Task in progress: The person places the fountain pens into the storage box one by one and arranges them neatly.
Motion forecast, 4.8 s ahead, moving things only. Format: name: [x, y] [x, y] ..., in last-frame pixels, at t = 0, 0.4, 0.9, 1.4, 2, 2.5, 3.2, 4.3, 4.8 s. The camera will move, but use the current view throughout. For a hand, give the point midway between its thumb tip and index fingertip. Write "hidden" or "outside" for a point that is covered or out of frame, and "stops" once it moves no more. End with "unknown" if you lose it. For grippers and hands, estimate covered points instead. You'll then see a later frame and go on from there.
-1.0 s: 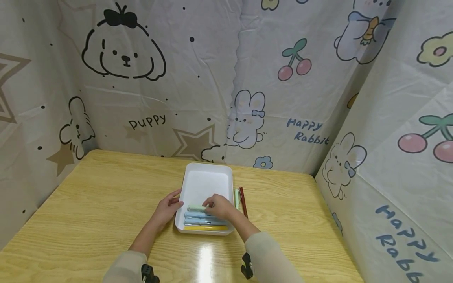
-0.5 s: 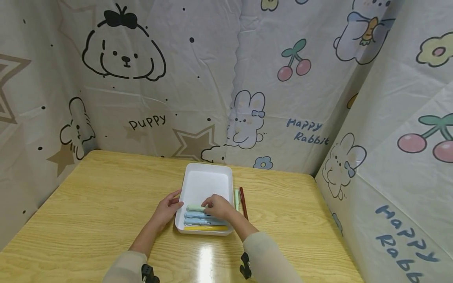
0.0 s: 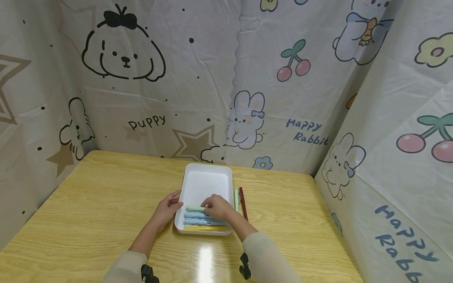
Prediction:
right hand: [203, 207] [202, 206] [207, 199] [216, 193] [229, 190] [236, 189] [246, 192] [243, 197] [242, 199]

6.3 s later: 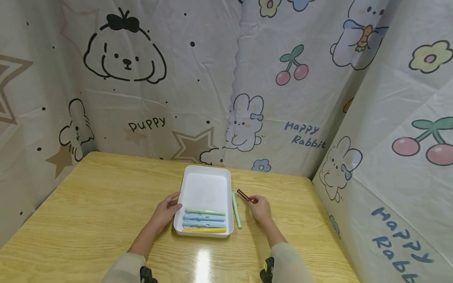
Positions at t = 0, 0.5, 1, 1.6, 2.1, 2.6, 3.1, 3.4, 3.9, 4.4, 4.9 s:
dark red fountain pen: [250, 200] [248, 197] [245, 194] [240, 194] [237, 195] [235, 195] [233, 195] [231, 195] [225, 195] [219, 196] [214, 199]
right hand: [247, 199] [245, 195] [242, 193] [237, 193] [235, 194] [233, 194] [231, 194] [229, 194] [223, 194] [217, 195] [212, 198]

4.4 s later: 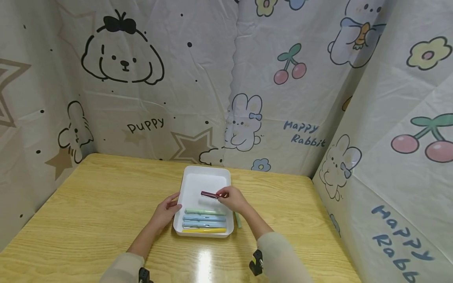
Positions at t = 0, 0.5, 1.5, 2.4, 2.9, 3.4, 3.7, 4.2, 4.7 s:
dark red fountain pen: [219, 197] [214, 199] [209, 200] [207, 203] [207, 205] stops
right hand: [217, 196] [212, 198] [207, 199] [205, 202] [205, 204] [204, 205] [203, 205] [203, 205] [204, 201]

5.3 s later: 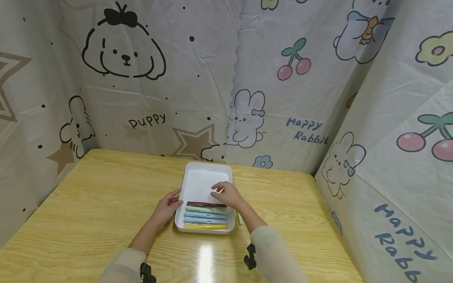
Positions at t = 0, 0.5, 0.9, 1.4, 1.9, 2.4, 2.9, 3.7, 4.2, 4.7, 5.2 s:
light green fountain pen: [239, 210] [239, 210] [239, 210] [239, 210] [239, 210] [239, 210] [238, 206] [242, 203] [245, 199] [245, 194] [240, 191]
right hand: [212, 190] [219, 186] [226, 184] [237, 186] [238, 192] [236, 195] [235, 196] [238, 197] [240, 194] [241, 189] [235, 187]

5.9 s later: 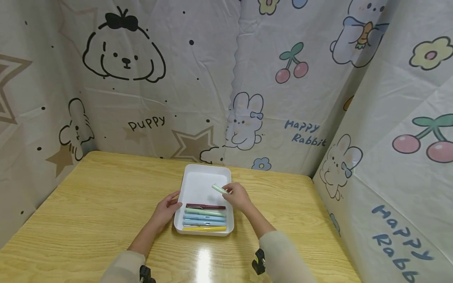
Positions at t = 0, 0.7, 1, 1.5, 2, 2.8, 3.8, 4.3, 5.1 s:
light green fountain pen: [228, 194] [223, 192] [219, 191] [215, 192] [211, 194] [209, 198] [208, 200] stops
right hand: [223, 191] [217, 190] [213, 189] [209, 190] [206, 193] [204, 196] [201, 198] stops

